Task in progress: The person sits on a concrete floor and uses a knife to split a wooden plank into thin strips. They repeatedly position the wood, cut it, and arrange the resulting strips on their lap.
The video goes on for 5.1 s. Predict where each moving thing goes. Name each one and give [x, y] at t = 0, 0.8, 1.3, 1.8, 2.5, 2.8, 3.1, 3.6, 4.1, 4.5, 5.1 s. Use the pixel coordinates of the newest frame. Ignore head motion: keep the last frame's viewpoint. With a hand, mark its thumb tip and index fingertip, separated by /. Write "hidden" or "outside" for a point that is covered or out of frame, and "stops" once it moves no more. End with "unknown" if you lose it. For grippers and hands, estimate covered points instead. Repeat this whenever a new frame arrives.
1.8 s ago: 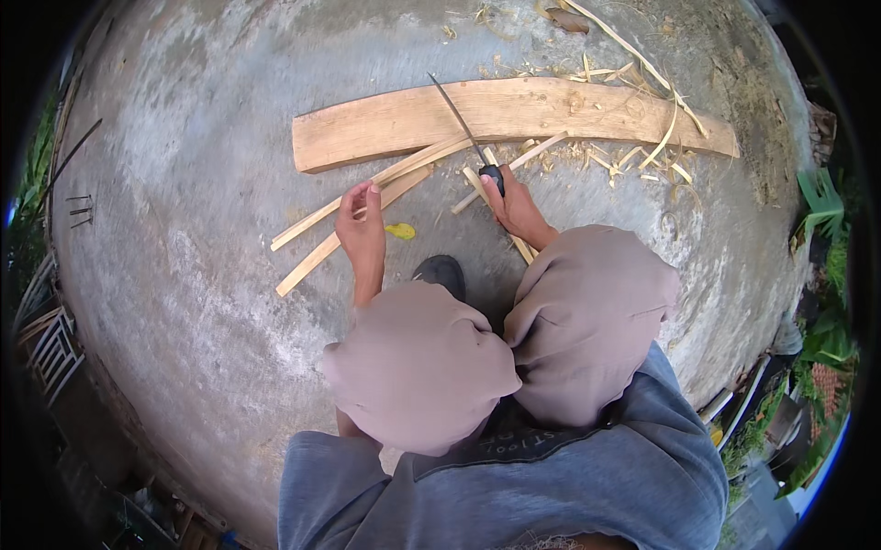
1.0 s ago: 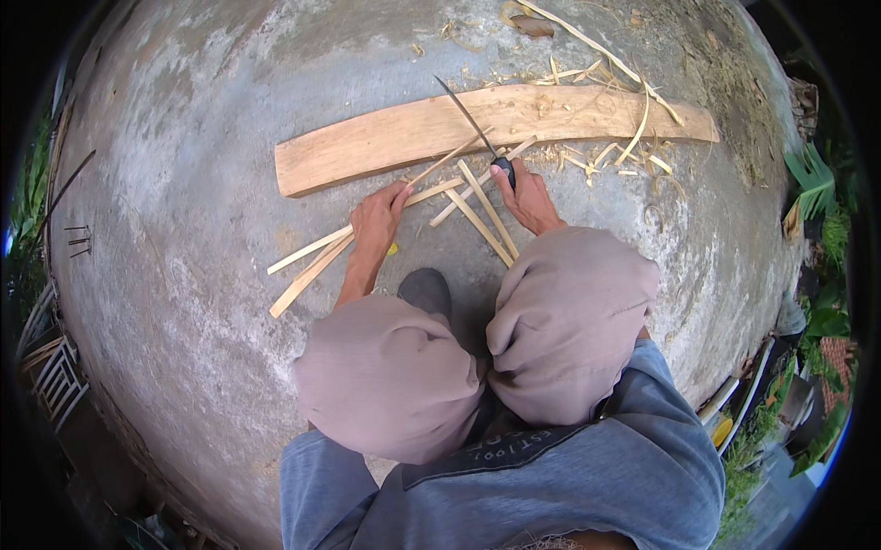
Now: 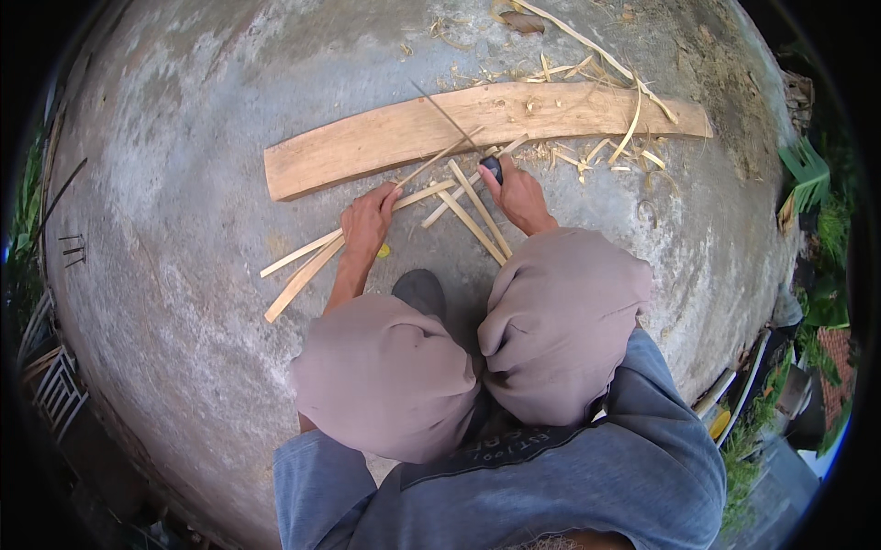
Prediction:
large knife with black handle: [465, 136] [464, 129] [463, 132] [465, 129] [476, 106] [470, 131] [469, 116] [464, 101] [467, 108] [457, 122] [465, 112]
right hand: [481, 172]/[500, 170] [478, 159]/[499, 159] [476, 165]/[498, 164] [474, 157]/[480, 173] [471, 155]/[488, 151] [479, 143]/[486, 174] [474, 155]/[484, 159] [474, 146]/[481, 155] [475, 147]/[480, 160] [470, 155]/[480, 171] [465, 153]/[478, 166]

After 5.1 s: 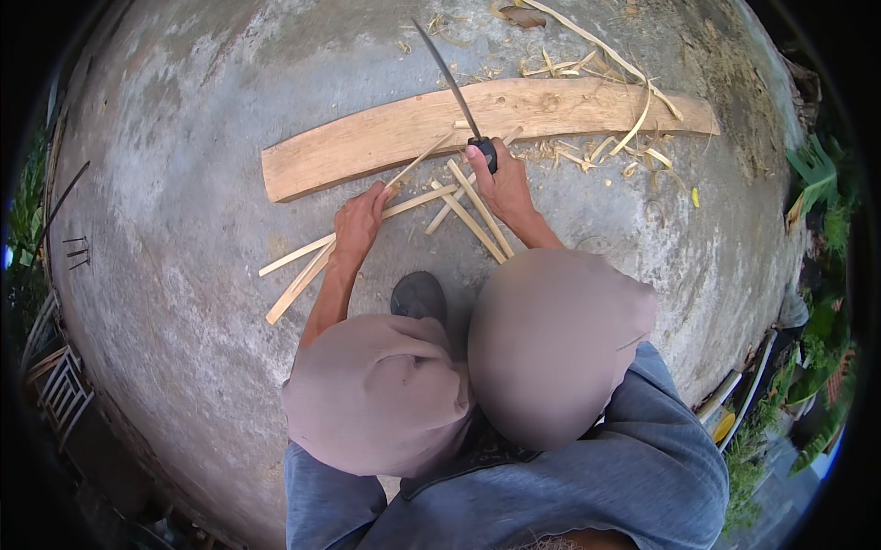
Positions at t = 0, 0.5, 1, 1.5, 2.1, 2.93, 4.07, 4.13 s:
large knife with black handle: [465, 111] [463, 138] [458, 134] [466, 127] [487, 133] [484, 146] stops
thin wooden strip: [373, 199] [369, 208] [370, 206] [372, 209] [346, 231] [321, 248] [318, 240] [318, 240]
thin wooden strip: [355, 227] [355, 227] [355, 227] [355, 227] [355, 227] [326, 246] [326, 238] [325, 235]
left hand: [388, 191]/[382, 196] [391, 189]/[386, 185] [393, 194]/[387, 191] [394, 193]/[390, 193] [396, 242]/[386, 222] [261, 285]/[256, 281] [267, 260]/[272, 256] [268, 254]/[273, 248]
right hand: [465, 153]/[480, 166] [470, 158]/[479, 181] [465, 166]/[484, 172] [468, 154]/[478, 165] [502, 167]/[521, 162] [412, 216]/[404, 205] [412, 215]/[392, 207] [415, 217]/[394, 208]

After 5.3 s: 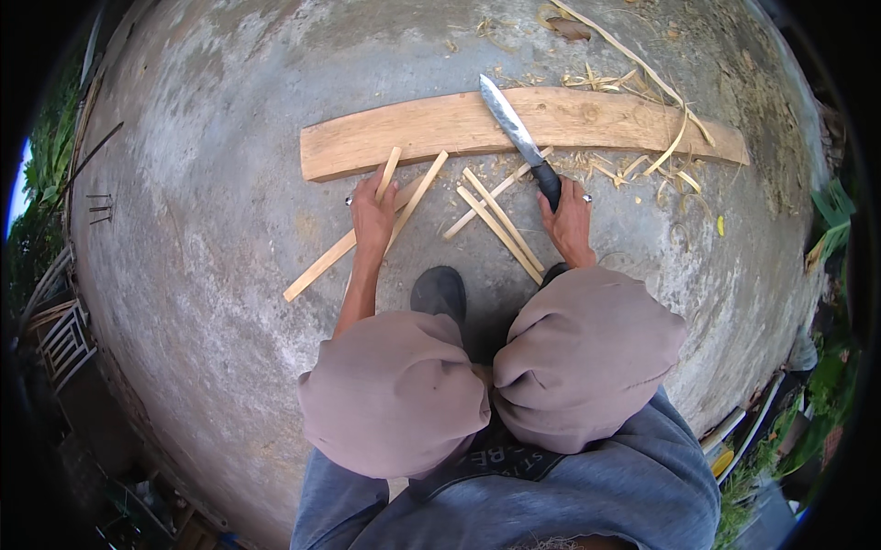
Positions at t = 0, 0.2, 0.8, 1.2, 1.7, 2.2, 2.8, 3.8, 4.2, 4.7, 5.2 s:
large knife with black handle: [524, 143] [529, 140] [494, 133] [492, 132] [493, 118] [498, 117] [498, 134] [501, 143] stops
thin wooden strip: [370, 227] [370, 242] [370, 207] [370, 207] [370, 207] [370, 207] [370, 207] [372, 194] [426, 158] [448, 165] [448, 166]
thin wooden strip: [394, 231] [394, 231] [389, 219] [392, 216] [392, 214] [396, 214] [412, 216] [545, 146] [451, 145] [455, 162] [456, 163]
left hand: [397, 184]/[384, 164] [415, 198]/[404, 184] [442, 178]/[440, 174] [445, 172]/[443, 168] [445, 172]/[441, 168] [446, 172]/[444, 167] [434, 179]/[437, 183] [387, 177]/[385, 169] [406, 129]/[421, 113] [423, 141]/[448, 124] [424, 141]/[452, 129]
right hand: [541, 196]/[557, 177] [531, 186]/[546, 180] [502, 174]/[518, 175] [499, 170]/[513, 167] [495, 164]/[509, 161] [494, 164]/[509, 166] [505, 171]/[525, 160] [545, 127]/[532, 117] [455, 159]/[453, 132] [452, 170]/[450, 144] [455, 172]/[452, 147]

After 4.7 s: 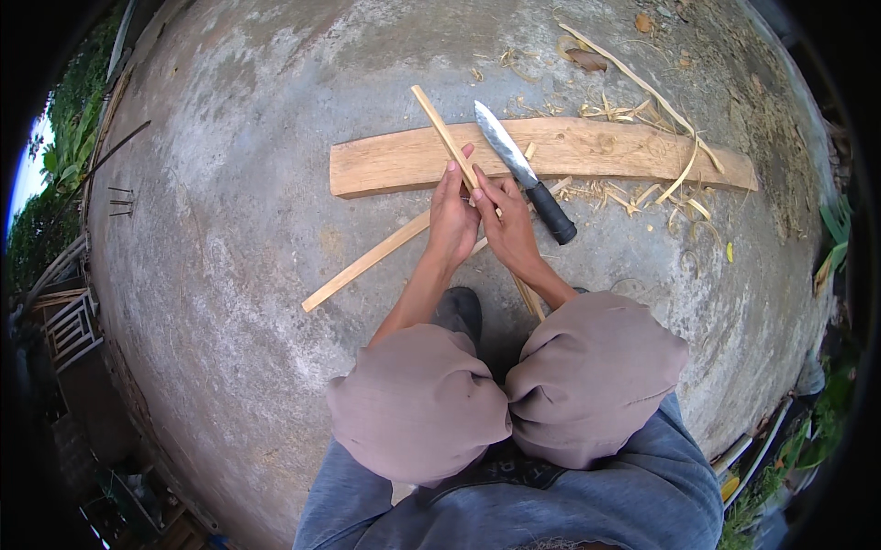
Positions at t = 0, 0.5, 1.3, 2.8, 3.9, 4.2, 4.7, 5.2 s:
large knife with black handle: [523, 170] [523, 170] [523, 170] [523, 170] [515, 170] [526, 167] [501, 163] [496, 159]
thin wooden strip: [474, 188] [473, 189] [478, 202] [389, 228] [417, 221] [423, 218] [415, 223] [415, 223]
thin wooden strip: [478, 187] [479, 188] [479, 201] [390, 228] [415, 222] [423, 220] [416, 225] [416, 225]
left hand: [448, 165]/[473, 150] [450, 165]/[476, 155] [458, 169]/[476, 162] [338, 214]/[347, 209] [431, 210]/[427, 207] [442, 206]/[438, 203] stops
right hand: [475, 195]/[474, 169] [478, 197]/[475, 172] [478, 203]/[472, 184] [464, 252]/[462, 247] [533, 220]/[549, 191] [531, 209]/[544, 203] [516, 201]/[534, 195] [513, 202]/[532, 190]

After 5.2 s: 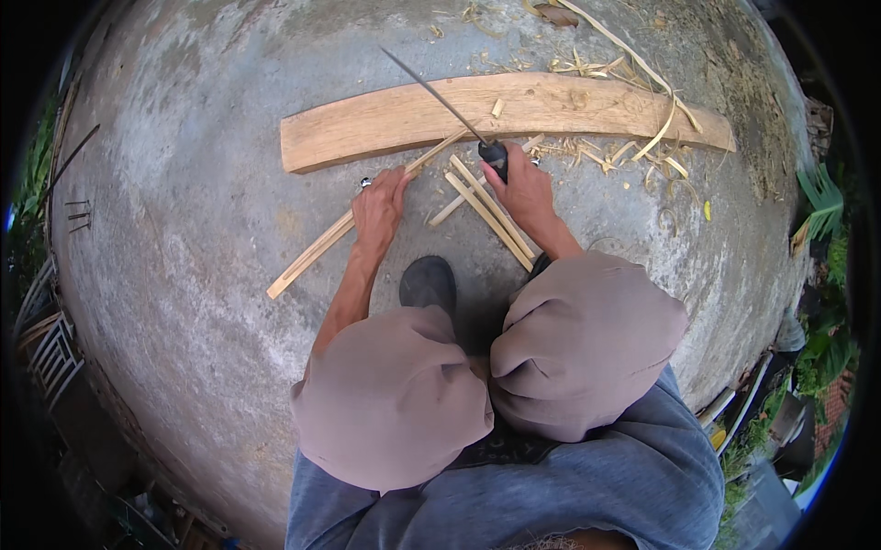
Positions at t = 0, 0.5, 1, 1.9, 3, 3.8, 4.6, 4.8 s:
large knife with black handle: [463, 120] [474, 98] [474, 97] [477, 128] [473, 121] [518, 123] [534, 130] [534, 130]
thin wooden strip: [377, 194] [377, 196] [378, 195] [372, 188] [373, 186] [416, 201] [464, 188] [465, 187]
thin wooden strip: [379, 195] [379, 197] [380, 196] [374, 189] [374, 187] [418, 202] [465, 189] [467, 188]
left hand: [407, 177]/[403, 173] [405, 176]/[402, 171] [407, 175]/[402, 167] [402, 168]/[396, 160] [403, 172]/[398, 165] [427, 177]/[437, 185] [460, 188]/[471, 200] [437, 225]/[448, 238]
right hand: [482, 165]/[503, 151] [486, 159]/[503, 149] [481, 156]/[499, 147] [485, 157]/[497, 169] [481, 158]/[496, 163] [521, 159]/[541, 158] [486, 137]/[488, 145] [496, 124]/[494, 135]

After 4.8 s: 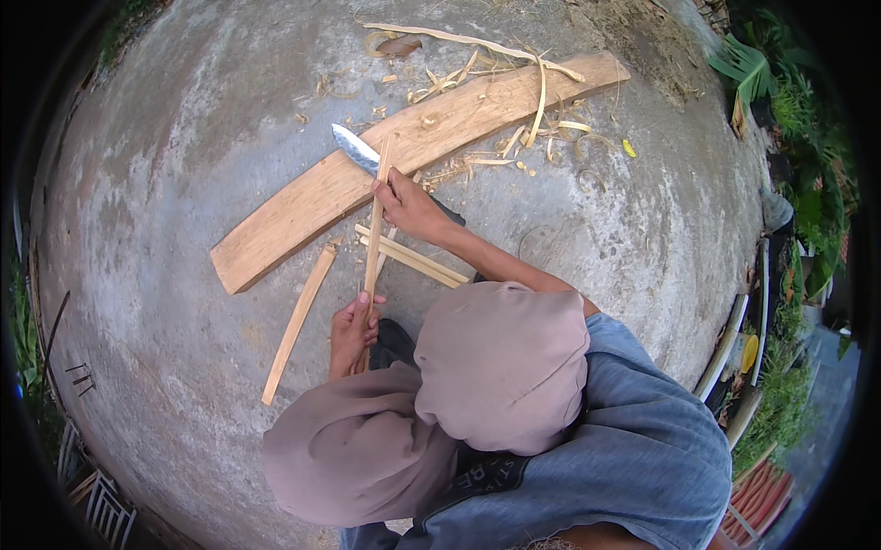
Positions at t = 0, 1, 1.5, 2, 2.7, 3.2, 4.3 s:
large knife with black handle: [391, 173] [460, 151] [493, 135] [486, 138] [457, 111] [479, 133] hidden
thin wooden strip: [373, 250] [196, 288] [197, 348] [212, 433] [204, 477] [233, 454] [259, 445]
thin wooden strip: [374, 250] [198, 288] [198, 344] [212, 431] [205, 476] [234, 453] [260, 444]
left hand: [364, 294]/[382, 299] [202, 301]/[226, 311] [241, 402]/[262, 404] [263, 451]/[296, 468] [257, 493]/[293, 503] [259, 464]/[294, 469] [272, 450]/[290, 448]
right hand: [372, 183]/[379, 191] [493, 197]/[498, 161] [494, 155]/[497, 144] [361, 167]/[361, 155] [340, 172]/[343, 160] [351, 151]/[357, 139] [229, 231]/[244, 236]

